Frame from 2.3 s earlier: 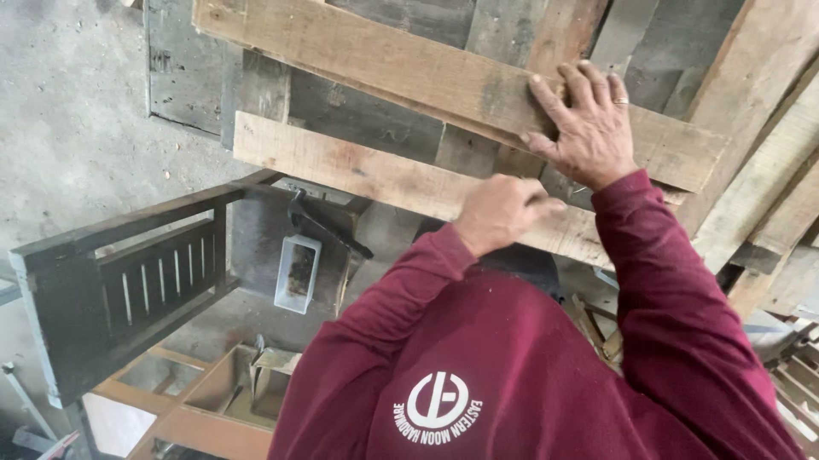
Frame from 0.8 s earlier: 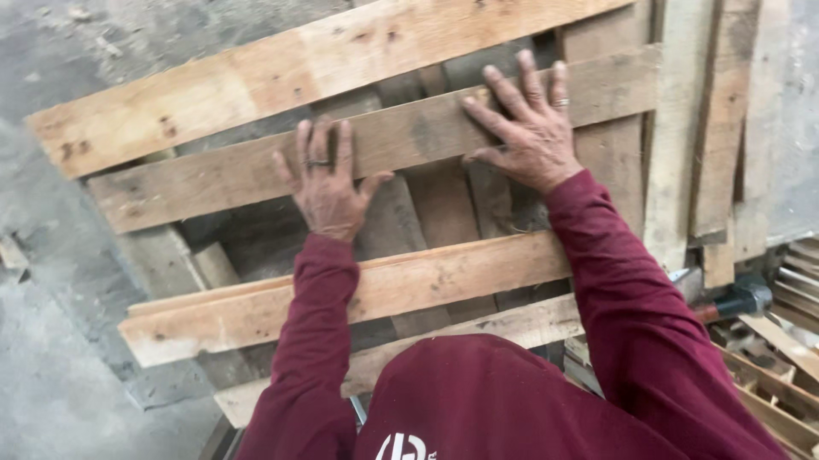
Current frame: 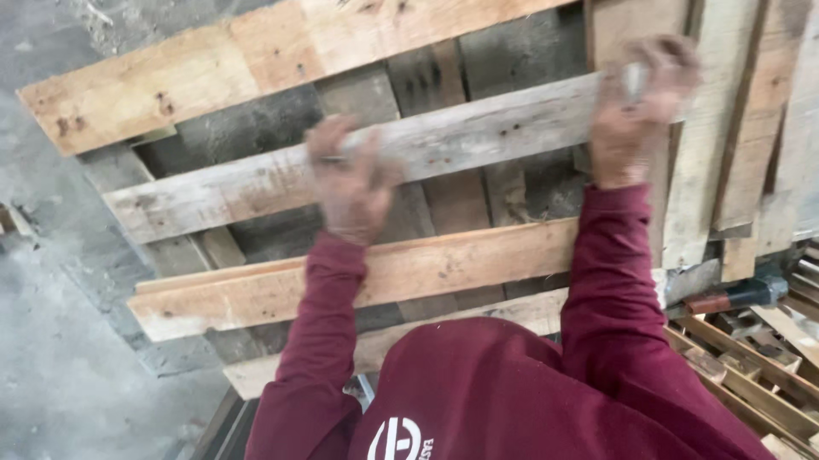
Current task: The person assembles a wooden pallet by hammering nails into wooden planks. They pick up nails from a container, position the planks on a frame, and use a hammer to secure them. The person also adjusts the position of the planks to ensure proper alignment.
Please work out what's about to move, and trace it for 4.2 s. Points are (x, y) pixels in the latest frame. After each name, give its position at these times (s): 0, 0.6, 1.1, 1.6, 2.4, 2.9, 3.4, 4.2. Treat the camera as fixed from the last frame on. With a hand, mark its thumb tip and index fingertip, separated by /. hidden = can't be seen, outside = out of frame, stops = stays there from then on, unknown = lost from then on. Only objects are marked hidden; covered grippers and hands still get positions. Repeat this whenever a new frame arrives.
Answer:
weathered gray-brown plank: (377, 153) (375, 143) (373, 142) (371, 125) (358, 129) (341, 114) stops
rough tan plank with a whitish corner: (365, 279) (365, 279) (365, 279) (365, 279) (365, 279) (374, 240) (385, 291) (443, 204)
left hand: (400, 162)/(377, 125) (459, 169)/(442, 103) (596, 122)/(609, 49) (592, 113)/(608, 45) (595, 111)/(616, 45) (442, 282)/(440, 212) (437, 337)/(445, 279) (531, 248)/(546, 193)
right hand: (606, 60)/(625, 45) (667, 57)/(673, 42) (670, 46)/(667, 42) (665, 41)/(663, 45) (662, 45)/(662, 53) (529, 265)/(535, 203) (536, 338)/(533, 273) (663, 192)/(724, 161)

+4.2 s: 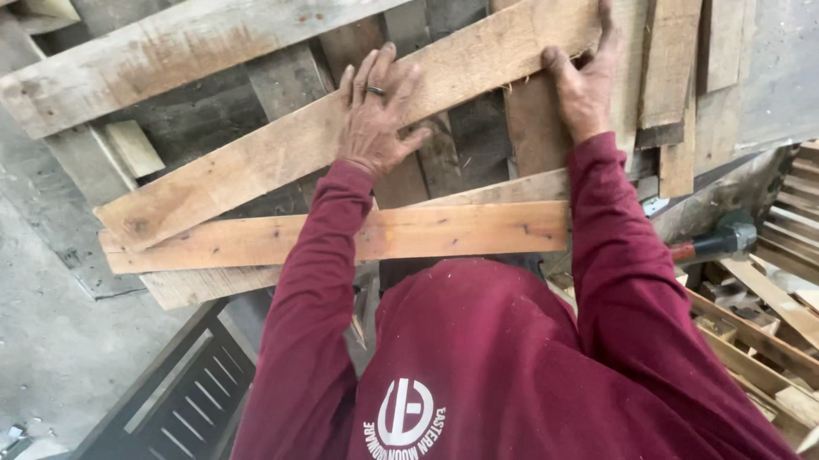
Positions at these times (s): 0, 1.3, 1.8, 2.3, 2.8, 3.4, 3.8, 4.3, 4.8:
rough tan plank with a whitish corner: (358, 121) (380, 119) (373, 95) (373, 92) (355, 148) stops
smooth orange plank with dark nail marks: (352, 238) (352, 238) (352, 238) (352, 238) (351, 234) (362, 225) (364, 188) (359, 186) (356, 180)
left hand: (432, 140)/(419, 66) (453, 144)/(422, 73) (425, 136)/(427, 61) (429, 133)/(430, 57) (433, 260)/(427, 201) (410, 246)/(407, 206) (417, 202)/(398, 154) (419, 207)/(398, 157) (428, 199)/(402, 150)
right hand: (550, 52)/(605, 3) (583, 75)/(587, 58) (579, 70)/(582, 54) (582, 59)/(583, 47) (597, 170)/(593, 168) (583, 197)/(579, 188) (547, 169)/(564, 160) (557, 155)/(560, 152) (560, 152)/(560, 146)

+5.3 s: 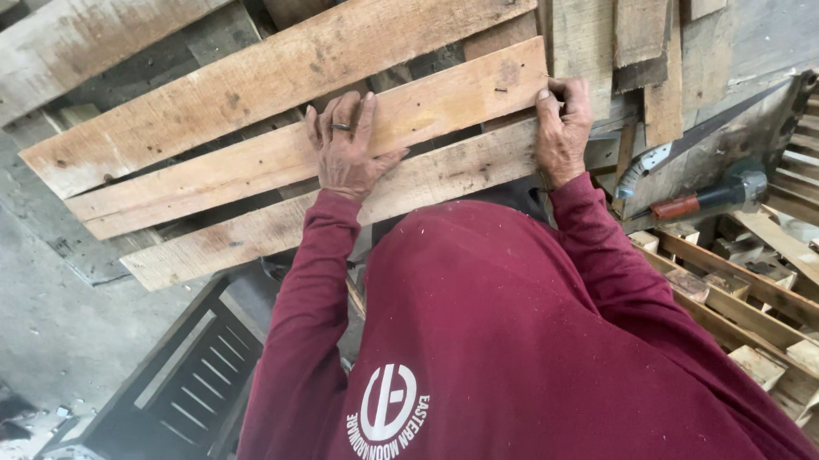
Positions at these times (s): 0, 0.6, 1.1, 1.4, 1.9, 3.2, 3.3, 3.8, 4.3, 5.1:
smooth orange plank with dark nail marks: (320, 138) (304, 143) (333, 182) (343, 182) (285, 179) hidden hidden (226, 191) (232, 201) (227, 192)
claw hammer with black grip: (275, 268) (275, 268) (275, 268) (275, 268) (275, 268) (295, 326) (293, 330) (247, 341) (293, 269) (361, 165)
left hand: (409, 157)/(370, 96) (409, 160)/(378, 85) (433, 163)/(415, 113) (436, 156)/(413, 117) (485, 158)/(467, 90) (316, 310)/(326, 311) (318, 315)/(324, 315) (287, 352)/(299, 352) (292, 131)/(292, 127) (317, 122)/(323, 142)
right hand: (546, 93)/(548, 88) (545, 98)/(549, 76) (583, 89)/(590, 75) (605, 70)/(592, 60) (528, 69)/(532, 45) (313, 360)/(312, 355) (312, 352)/(311, 348) (306, 331)/(287, 329) (348, 241)/(343, 227) (322, 101)/(331, 118)

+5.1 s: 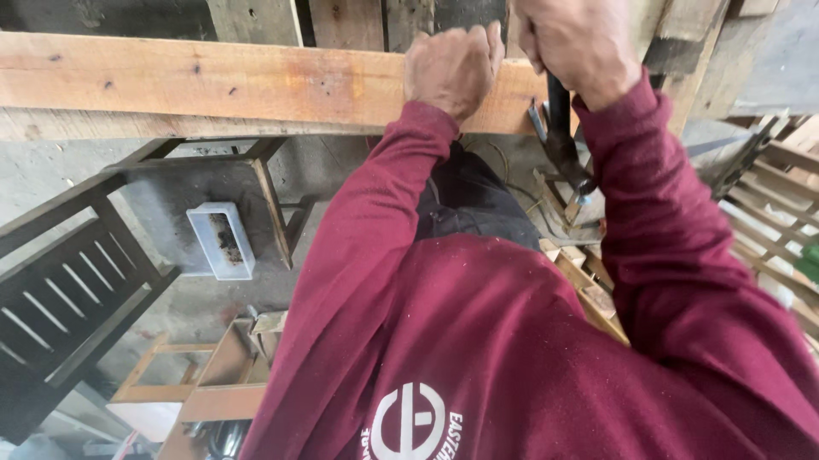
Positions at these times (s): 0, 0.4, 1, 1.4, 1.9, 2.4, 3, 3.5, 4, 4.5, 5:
smooth orange plank with dark nail marks: (275, 80) (283, 73) (278, 76) (271, 76) (268, 78) (262, 53) (296, 100) (310, 112) (315, 108) (320, 102) (360, 93)
claw hammer with black grip: (559, 115) (580, 102) (505, 165) (496, 194) (463, 158) (545, 51) (725, 195) (583, 238) (509, 228) (533, 233) (522, 243)
left hand: (497, 24)/(473, 59) (503, 26)/(480, 58) (504, 29)/(482, 57) (500, 33)/(477, 63) (504, 31)/(479, 63) (499, 55)/(479, 64) (487, 78)/(480, 72) (481, 92)/(482, 83) (436, 156)/(467, 90) (427, 152)/(462, 95) (469, 149)/(501, 99)
right hand: outside/(535, 27) outside/(593, 22) (443, 223)/(422, 196) (417, 264)/(422, 240) (385, 207)/(374, 168) outside (779, 253)/(755, 231) (561, 285)/(577, 251) (499, 281)/(511, 231) (484, 254)/(494, 243) (492, 229)/(480, 226)

